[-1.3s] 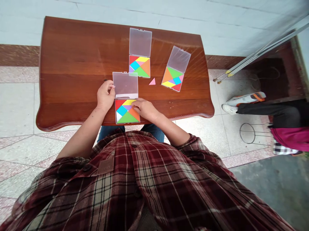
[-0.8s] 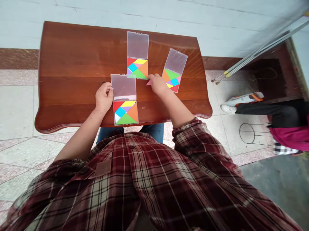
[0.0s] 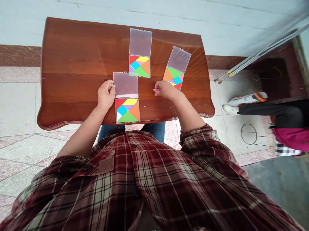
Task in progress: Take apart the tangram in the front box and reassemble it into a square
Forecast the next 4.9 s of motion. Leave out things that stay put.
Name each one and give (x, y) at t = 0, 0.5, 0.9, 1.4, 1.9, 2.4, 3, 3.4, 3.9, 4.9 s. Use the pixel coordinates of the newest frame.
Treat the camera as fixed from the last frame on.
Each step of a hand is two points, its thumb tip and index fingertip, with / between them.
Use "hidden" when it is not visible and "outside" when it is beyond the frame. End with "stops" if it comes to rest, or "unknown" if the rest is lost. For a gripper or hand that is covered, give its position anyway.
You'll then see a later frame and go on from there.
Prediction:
small pink tangram triangle: (156, 90) (156, 92) (140, 97) (119, 113) (118, 116) stops
left hand: (114, 88)/(114, 84) (114, 88)/(114, 84) (114, 87)/(114, 84) (116, 87)/(115, 84) (116, 87)/(115, 84) (117, 86)/(115, 83) (115, 87)/(114, 84) (109, 92)/(108, 84) (132, 111)/(129, 103) (112, 112)/(113, 108)
right hand: (156, 94)/(155, 91) (157, 92)/(156, 93) (142, 96)/(141, 99) (121, 114)/(122, 113) (121, 115)/(121, 117) (122, 115)/(120, 118) (153, 105)/(150, 105) (152, 107)/(148, 107) stops

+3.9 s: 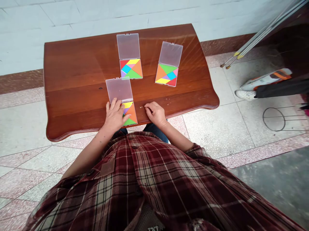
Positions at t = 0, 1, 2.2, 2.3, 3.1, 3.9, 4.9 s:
clear plastic tangram case with hinged lid: (121, 101) (121, 101) (122, 102) (122, 103) (122, 103) (124, 98) (128, 93)
small pink tangram triangle: (116, 121) (116, 121) hidden hidden hidden (121, 117) (123, 111)
left hand: (130, 114)/(127, 106) (111, 118)/(112, 114) (120, 115)/(118, 110) (120, 115)/(118, 109) (122, 118)/(117, 108) (119, 108)/(118, 101) (116, 99)/(113, 89)
right hand: (147, 107)/(144, 108) (147, 108)/(144, 109) (147, 108)/(144, 109) (147, 108)/(144, 109) (147, 108)/(144, 108) (138, 116)/(137, 110) (144, 110)/(142, 109)

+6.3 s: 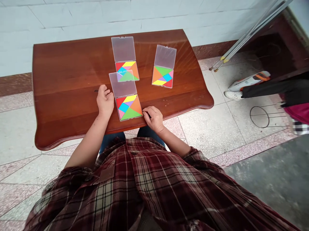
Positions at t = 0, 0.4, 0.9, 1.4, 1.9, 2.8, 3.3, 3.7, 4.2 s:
clear plastic tangram case with hinged lid: (126, 96) (126, 94) (125, 94) (106, 99) stops
small pink tangram triangle: (121, 114) (121, 113) (121, 114) (103, 119) stops
left hand: (112, 91)/(106, 84) (112, 88)/(107, 82) (114, 92)/(112, 88) (91, 99)/(91, 94) (93, 100)/(92, 92) stops
right hand: (144, 112)/(142, 112) (138, 117)/(141, 110) (138, 117)/(141, 111) (139, 115)/(140, 110) (140, 114)/(140, 111) (142, 114)/(141, 112) stops

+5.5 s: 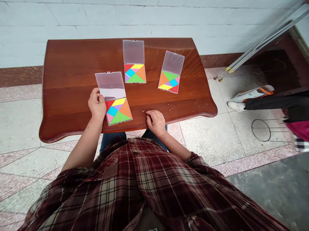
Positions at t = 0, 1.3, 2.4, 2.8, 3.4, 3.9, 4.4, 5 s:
left hand: (102, 95)/(101, 91) (101, 91)/(101, 88) (96, 93)/(98, 93) (100, 98)/(100, 98) (100, 99)/(100, 99) stops
right hand: (148, 116)/(145, 114) (121, 91)/(122, 94) (124, 89)/(124, 92) (124, 89)/(126, 93) (125, 90)/(125, 92) (125, 91)/(125, 93) (127, 94)/(126, 94) (121, 121)/(114, 113)

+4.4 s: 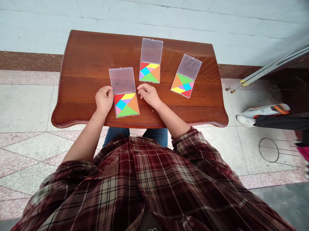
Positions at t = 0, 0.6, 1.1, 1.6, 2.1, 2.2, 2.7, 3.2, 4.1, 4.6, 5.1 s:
right hand: (139, 91)/(138, 90) (129, 116)/(124, 107) (128, 117)/(124, 109) (129, 116)/(123, 108) (130, 117)/(126, 113) stops

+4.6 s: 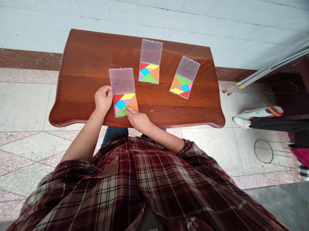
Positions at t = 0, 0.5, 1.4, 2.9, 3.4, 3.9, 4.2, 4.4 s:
right hand: (129, 117)/(125, 112) (130, 117)/(125, 112) (129, 117)/(125, 112) (134, 106)/(129, 104) (120, 108)/(120, 102) (121, 107)/(121, 100) (122, 106)/(121, 101) (123, 106)/(122, 101)

